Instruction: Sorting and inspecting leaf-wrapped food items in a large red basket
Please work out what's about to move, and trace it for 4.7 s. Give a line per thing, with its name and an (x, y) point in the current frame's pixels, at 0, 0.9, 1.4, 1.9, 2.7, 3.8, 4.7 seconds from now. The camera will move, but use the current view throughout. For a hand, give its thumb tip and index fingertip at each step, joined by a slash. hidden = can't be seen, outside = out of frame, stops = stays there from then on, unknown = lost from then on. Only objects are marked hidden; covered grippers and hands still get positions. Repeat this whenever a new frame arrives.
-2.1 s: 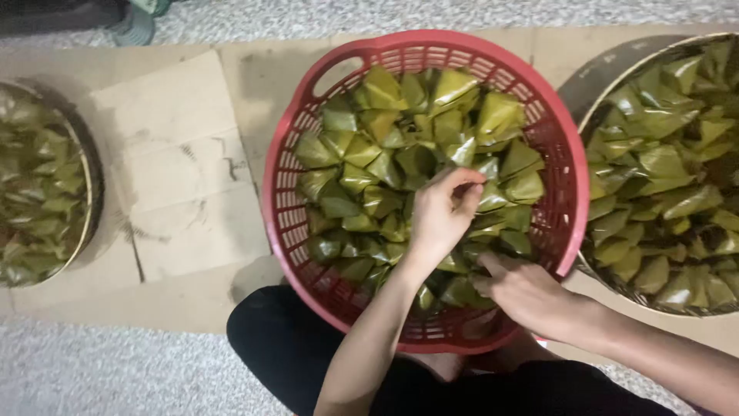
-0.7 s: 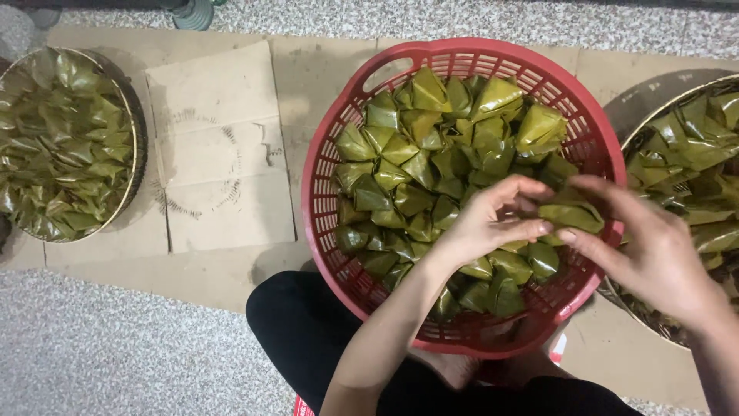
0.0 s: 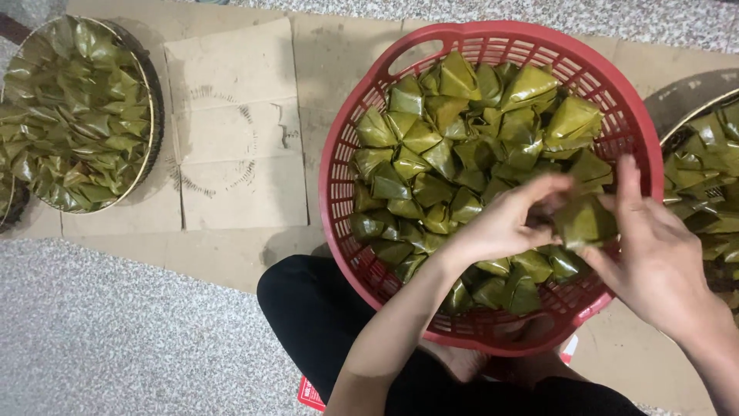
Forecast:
green leaf-wrapped parcel: (583, 222) (438, 267) (454, 259) hidden hidden hidden hidden
green leaf-wrapped parcel: hidden hidden hidden (600, 259) (518, 238) (477, 220) (462, 228)
left hand: (545, 235)/(573, 182) (466, 284)/(466, 275) (463, 291)/(474, 268) (517, 303)/(517, 222) (489, 238)/(501, 231) (464, 237)/(459, 218) (575, 293)/(596, 217)
right hand: (583, 237)/(632, 161) (661, 235)/(678, 189) (699, 228)/(716, 207) (620, 274)/(621, 248) (528, 263)/(527, 210) (643, 248)/(645, 213) (683, 253)/(688, 243)

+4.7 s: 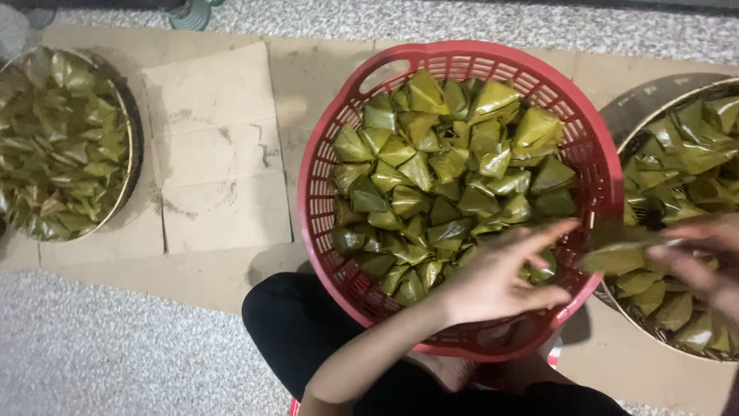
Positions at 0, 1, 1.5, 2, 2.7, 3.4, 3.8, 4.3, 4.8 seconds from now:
green leaf-wrapped parcel: (618, 254) (534, 242) (534, 232) (472, 212) (429, 215) (472, 179) (472, 176) (456, 169) hidden
green leaf-wrapped parcel: hidden hidden hidden hidden hidden hidden hidden (602, 200) (482, 163)
green leaf-wrapped parcel: hidden hidden hidden hidden hidden hidden hidden (609, 238) (506, 182)
left hand: (556, 294)/(571, 221) (510, 260)/(519, 231) (517, 244)/(524, 228) (447, 220)/(454, 188) (410, 228)/(419, 196) (443, 191)/(470, 143) (436, 178)/(448, 149) (509, 239)/(513, 145) (482, 181)/(487, 162)
right hand: (660, 253)/(664, 243) (551, 255)/(545, 219) (540, 254)/(542, 232) (600, 242)/(601, 221) (594, 254)/(592, 228) (662, 187)/(693, 147) (660, 185)/(678, 169) (653, 217)/(656, 209) (521, 218)/(535, 158)

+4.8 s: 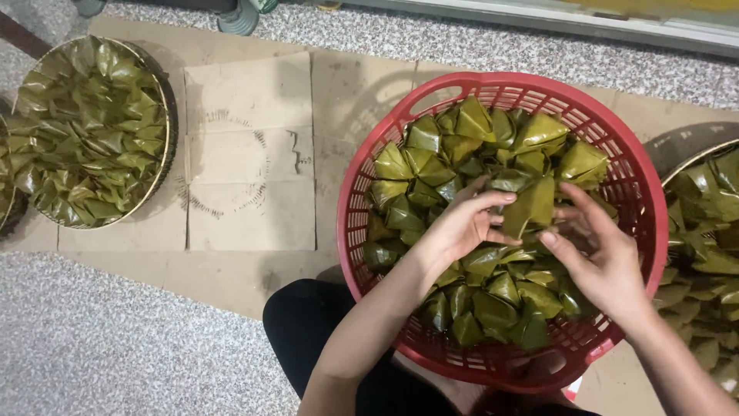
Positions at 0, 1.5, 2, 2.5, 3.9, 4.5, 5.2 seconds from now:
green leaf-wrapped parcel: (508, 185) (507, 192) (508, 173) (535, 202) (504, 198) stops
green leaf-wrapped parcel: (532, 206) (542, 211) (628, 191) (602, 188) (590, 188) stops
green leaf-wrapped parcel: hidden hidden hidden hidden (554, 239) (510, 213) (427, 256)
left hand: (510, 202)/(513, 185) (522, 227)/(522, 181) (512, 200)/(498, 161) (519, 225)/(530, 180) (541, 222)/(550, 223) (498, 236)/(506, 189) (413, 269)/(432, 250)
right hand: (548, 242)/(565, 185) (541, 244)/(574, 191) (640, 201)/(639, 165) (612, 197)/(627, 184) (550, 278)/(566, 212) (541, 237)/(542, 191) (641, 287)/(627, 259)

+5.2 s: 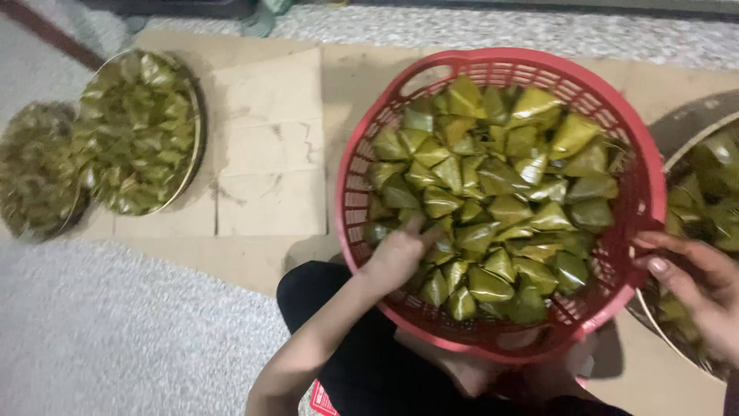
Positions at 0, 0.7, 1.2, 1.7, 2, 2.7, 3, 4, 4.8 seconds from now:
dark green leaf-wrapped parcel: hidden (735, 222) (591, 239) (584, 268) (584, 285) (473, 227) (463, 220) (454, 214) (454, 214)
green leaf-wrapped parcel: hidden hidden hidden hidden hidden hidden hidden (561, 238) (384, 195)
left hand: (421, 249)/(440, 231) (471, 268)/(518, 236) (576, 252)/(594, 226) (577, 263)/(595, 236) (561, 310)/(572, 269) (469, 213)/(471, 230) (444, 229)/(445, 203) (554, 270)/(549, 207) (394, 214)/(365, 185)
right hand: (664, 266)/(649, 237) outside (602, 276)/(616, 247) (594, 288)/(592, 250) (619, 268)/(606, 255) (674, 243)/(664, 220) outside (589, 278)/(592, 227) (467, 185)/(465, 172)

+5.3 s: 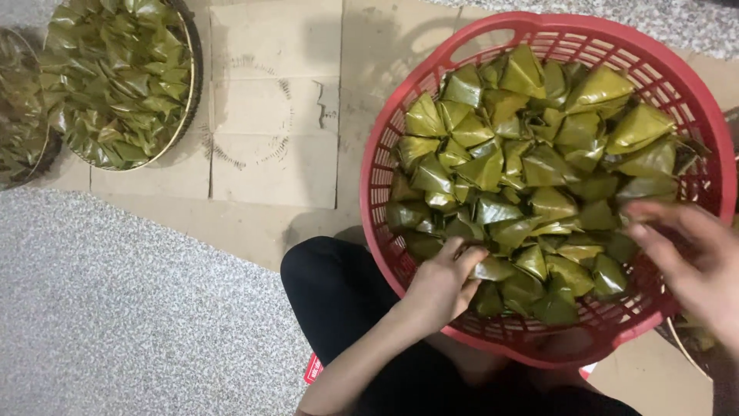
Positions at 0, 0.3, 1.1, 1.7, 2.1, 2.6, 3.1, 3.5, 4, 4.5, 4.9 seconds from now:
light green leaf-wrapped parcel: hidden hidden outside (652, 259) (537, 273) (518, 290) (546, 216) (519, 177) (529, 179) (524, 187) (524, 187)
green leaf-wrapped parcel: hidden hidden hidden hidden hidden hidden hidden hidden hidden (593, 254) (504, 123)
light green leaf-wrapped parcel: hidden hidden hidden hidden hidden hidden hidden hidden hidden (601, 287) (582, 277)
left hand: (469, 286)/(480, 255) (480, 255)/(474, 240) (475, 270)/(473, 237) (483, 264)/(482, 243) (526, 321)/(531, 243) (510, 276)/(502, 251) (524, 248)/(514, 238) (513, 200)/(490, 171) (504, 202)/(508, 182) (584, 272)/(598, 222) (486, 143)/(519, 113)
right hand: (636, 234)/(633, 209) outside (728, 217)/(718, 216) (650, 289)/(659, 226) (545, 294)/(549, 236) (517, 328)/(524, 269) (616, 261)/(613, 224) outside outside (655, 271)/(657, 240) (628, 278)/(631, 259)

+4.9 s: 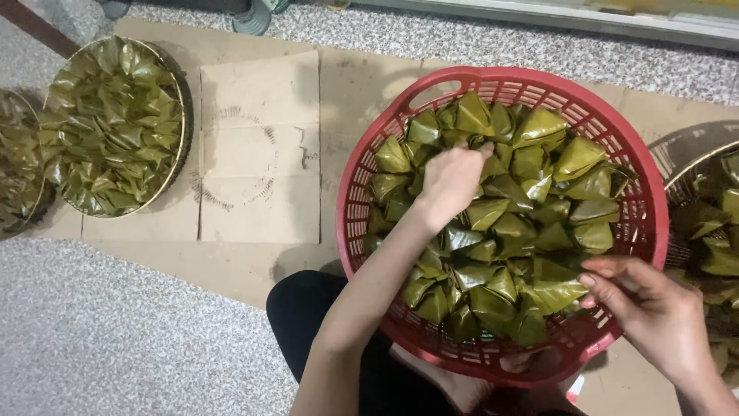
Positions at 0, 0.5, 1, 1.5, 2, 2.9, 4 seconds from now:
light green leaf-wrapped parcel: (557, 289) (564, 277) (554, 229) (543, 187) (533, 175) (533, 175) hidden
green leaf-wrapped parcel: hidden hidden hidden hidden hidden (593, 218) (487, 100)
left hand: (458, 166)/(486, 138) (541, 294)/(559, 230) (542, 233)/(546, 207) (563, 209)/(581, 166) (582, 210)/(587, 154) (563, 216)/(579, 206) (466, 130)/(508, 76)
right hand: (593, 287)/(594, 268) (602, 272)/(601, 255) (630, 281)/(650, 238) outside (695, 210)/outside (603, 245)/(614, 183) outside

